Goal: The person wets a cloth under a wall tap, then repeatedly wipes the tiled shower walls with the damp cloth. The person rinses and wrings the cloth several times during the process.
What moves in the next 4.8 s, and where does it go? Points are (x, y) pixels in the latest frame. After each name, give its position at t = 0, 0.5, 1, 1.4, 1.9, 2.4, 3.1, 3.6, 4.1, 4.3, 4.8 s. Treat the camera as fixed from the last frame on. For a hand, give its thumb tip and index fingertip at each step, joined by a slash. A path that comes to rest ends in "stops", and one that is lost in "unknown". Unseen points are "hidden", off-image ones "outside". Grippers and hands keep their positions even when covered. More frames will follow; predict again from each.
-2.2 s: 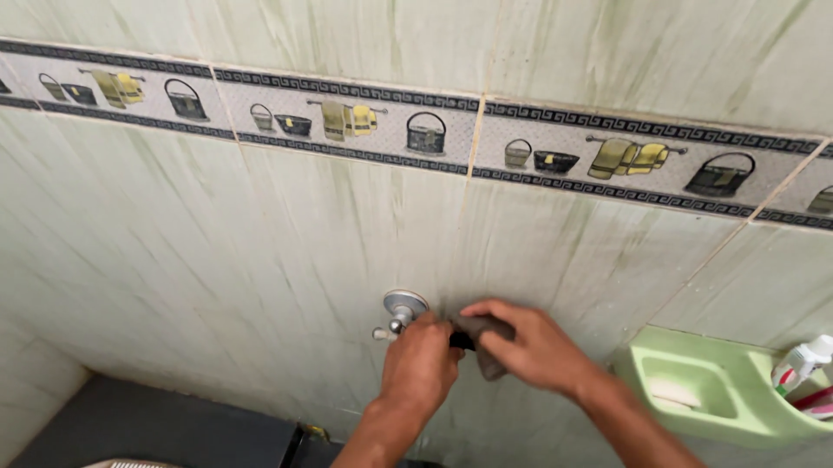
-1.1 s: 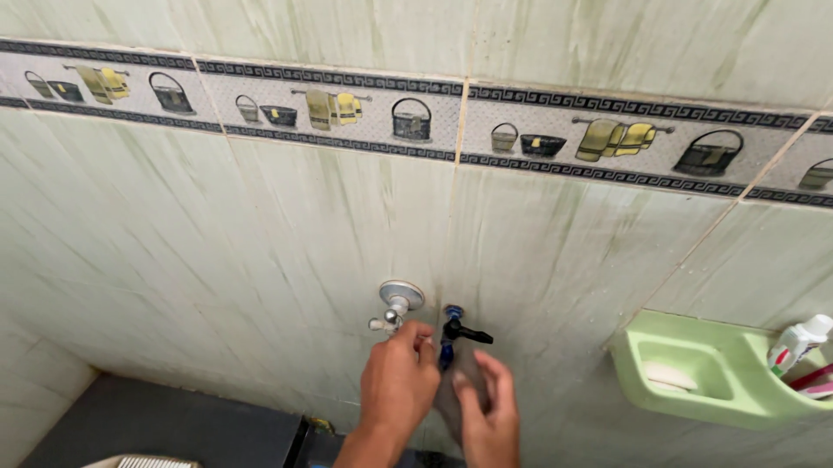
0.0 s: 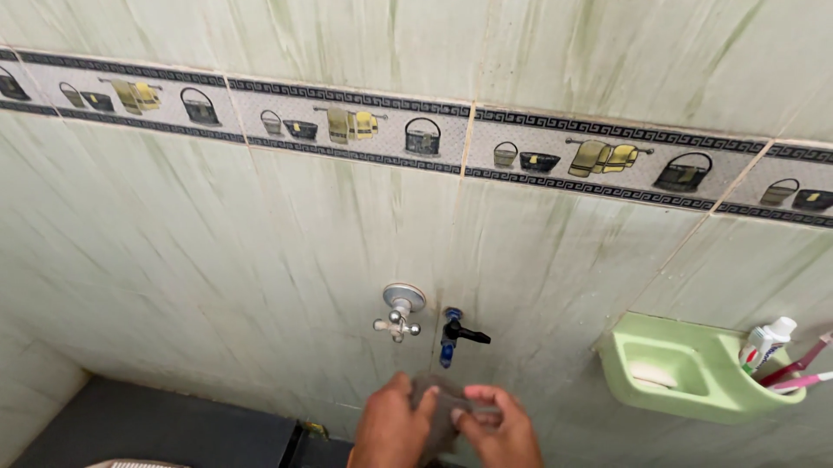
gray-brown cloth: (442, 409) (422, 402) (427, 417) (418, 432) (438, 420) (404, 441) (438, 390) (454, 381) (474, 371) (495, 383) (555, 350)
blue tap with black lever: (459, 331) (437, 332) (451, 331) (451, 331) (451, 331) (451, 331) (451, 331) (462, 319) (444, 322) stops
left hand: (434, 392)/(409, 392) (428, 393)/(409, 391) (423, 394)/(408, 389) (409, 376)/(396, 387) (439, 409)/(438, 413) (409, 374)/(403, 401) (453, 376)/(449, 360) (482, 348)/(483, 335) (474, 418)/(469, 387) (504, 409)/(491, 392) (548, 299)/(512, 271)
right hand: (460, 410)/(469, 390) (432, 339)/(431, 330) (458, 379)/(457, 374) (427, 407)/(430, 412) (460, 365)/(454, 384) (440, 399)/(445, 391) (455, 380)/(427, 372) (473, 375)/(443, 365) (513, 365)/(470, 354) (527, 375)/(488, 361) (584, 331)/(529, 308)

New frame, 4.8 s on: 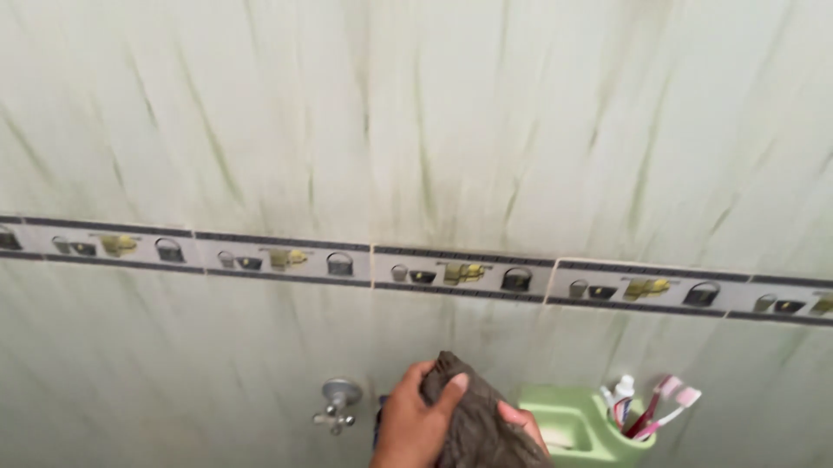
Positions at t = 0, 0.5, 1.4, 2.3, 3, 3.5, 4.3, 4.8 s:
gray-brown cloth: (479, 419) (606, 358) (705, 109) (764, 72) outside outside (685, 170) outside
left hand: (462, 378)/(438, 356) (583, 305)/(559, 289) (712, 166)/(733, 114) (728, 140)/(745, 79) outside outside (733, 134)/(733, 77) (832, 170)/outside

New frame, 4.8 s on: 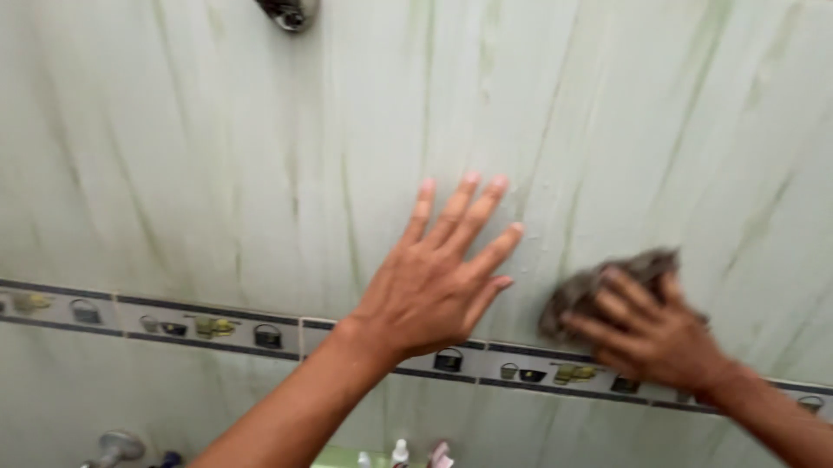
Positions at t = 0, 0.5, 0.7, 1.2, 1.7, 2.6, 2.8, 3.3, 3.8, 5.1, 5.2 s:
gray-brown cloth: (612, 296) (714, 83) (568, 203) (683, 291) (739, 292) outside outside (652, 93) outside outside outside
left hand: (504, 284)/(513, 226) (656, 199)/(672, 129) (633, 220)/(644, 161) (661, 298)/(666, 238) (767, 201)/(784, 125) (769, 318)/(777, 262) (775, 296)/(787, 233) outside outside outside outside
right hand: (593, 346)/(571, 312) (640, 124)/(666, 56) (531, 242)/(528, 192) (660, 335)/(649, 299) unknown

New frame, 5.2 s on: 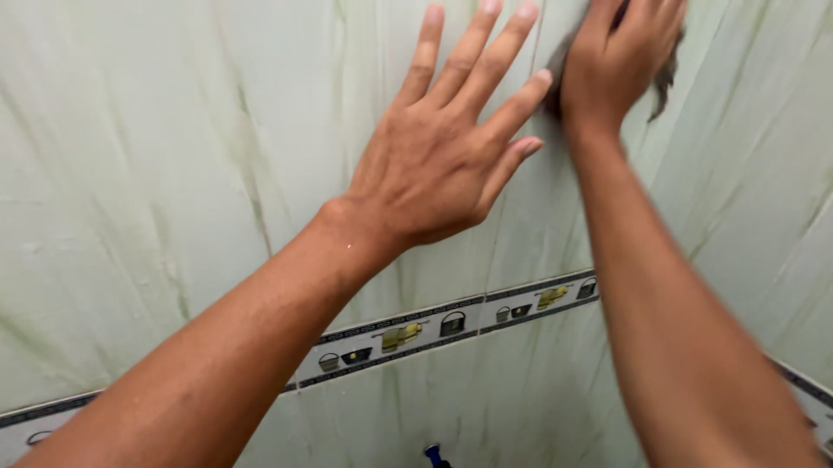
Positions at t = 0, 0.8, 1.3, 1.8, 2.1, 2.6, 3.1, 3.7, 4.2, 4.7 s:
gray-brown cloth: (612, 58) (528, 65) (465, 89) (574, 264) (575, 366) (541, 438) (562, 347) (575, 377) (489, 434) (513, 393)
left hand: (535, 145)/(541, 76) (470, 153)/(499, 77) (465, 210)/(458, 128) (516, 372)/(518, 304) (528, 421)/(533, 367) (510, 444)/(539, 412) (507, 422)/(543, 386) (495, 398)/(535, 370) (502, 406)/(522, 375) (494, 398)/(524, 374)
right hand: outside (450, 75)/(513, 55) (399, 122)/(438, 73) (520, 271)/(566, 263) (513, 347)/(536, 337) (494, 394)/(503, 379) (542, 341)/(556, 330) (561, 359)/(562, 359) (530, 462)/(512, 438) (464, 341)/(473, 329)

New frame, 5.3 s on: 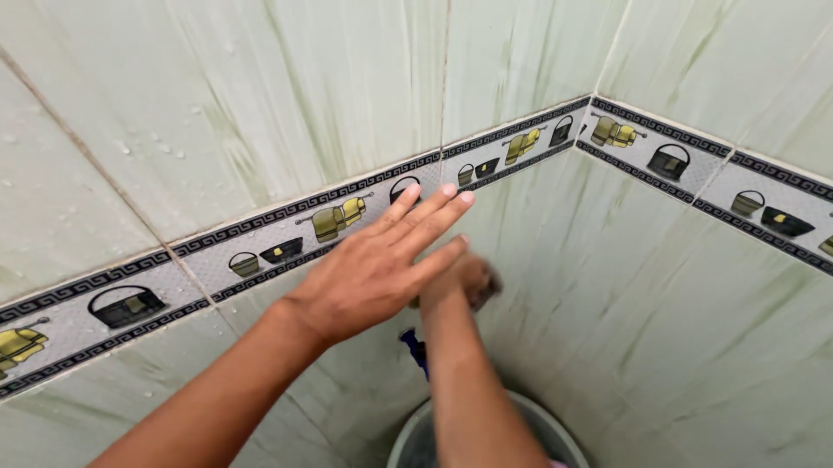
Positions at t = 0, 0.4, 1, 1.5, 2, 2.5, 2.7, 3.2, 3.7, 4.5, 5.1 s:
gray-brown cloth: (482, 283) (415, 331) (477, 204) (466, 224) (443, 348) (448, 360) (443, 376) (439, 354) (435, 331) (380, 385) (348, 318)
left hand: (419, 268)/(455, 237) (421, 269)/(455, 239) (383, 280)/(422, 237) (336, 323)/(383, 276) (383, 388)/(409, 352) (412, 400)/(438, 366) (411, 410)/(432, 375) (392, 412)/(411, 373) (367, 402)/(399, 346) (260, 343)/(311, 288) (209, 320)/(248, 260)
right hand: (421, 233)/(443, 218) (424, 231)/(446, 219) (394, 190)/(430, 171) (406, 236)/(453, 224) (368, 353)/(419, 340) (356, 384)/(405, 364) (371, 393)/(414, 377) (470, 355)/(469, 344) (384, 364)/(409, 341) (381, 370)/(400, 363) (306, 337)/(346, 310)

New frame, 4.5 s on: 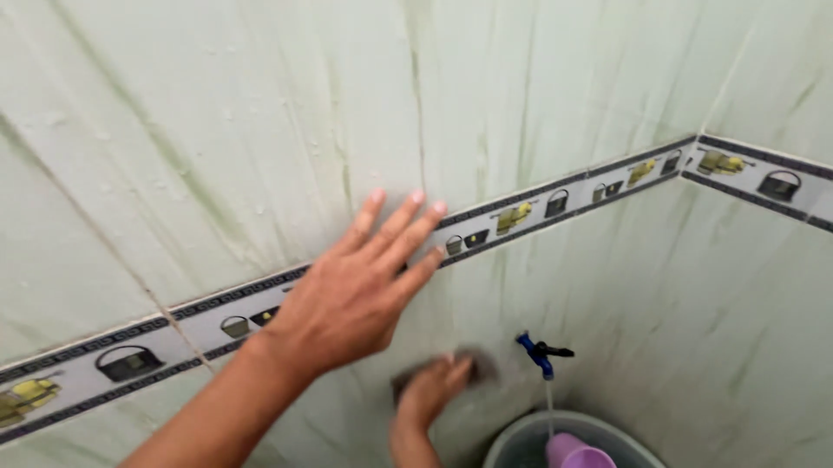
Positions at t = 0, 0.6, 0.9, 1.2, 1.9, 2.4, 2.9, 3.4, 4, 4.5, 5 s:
gray-brown cloth: (445, 373) (434, 295) (412, 124) (423, 8) (332, 230) (351, 436) (288, 335) (283, 355) (321, 460) (272, 125) (230, 265)
left hand: (390, 288)/(432, 245) (360, 260)/(394, 214) (341, 215)/(375, 156) (309, 203)/(355, 133) (256, 301)/(248, 260) (231, 351)/(254, 305) (173, 388)/(200, 330) (156, 381)/(157, 313) (136, 405)/(174, 340) (153, 261)/(130, 179) (106, 272)/(77, 197)
right hand: (447, 358)/(463, 355) (398, 308)/(430, 289) (351, 180)/(372, 137) (386, 87)/(390, 36) (320, 291)/(298, 271) (371, 445)/(334, 441) (287, 385)/(248, 381) (278, 401)/(243, 392) outside/(312, 462) (284, 164)/(240, 144) (218, 303)/(173, 281)

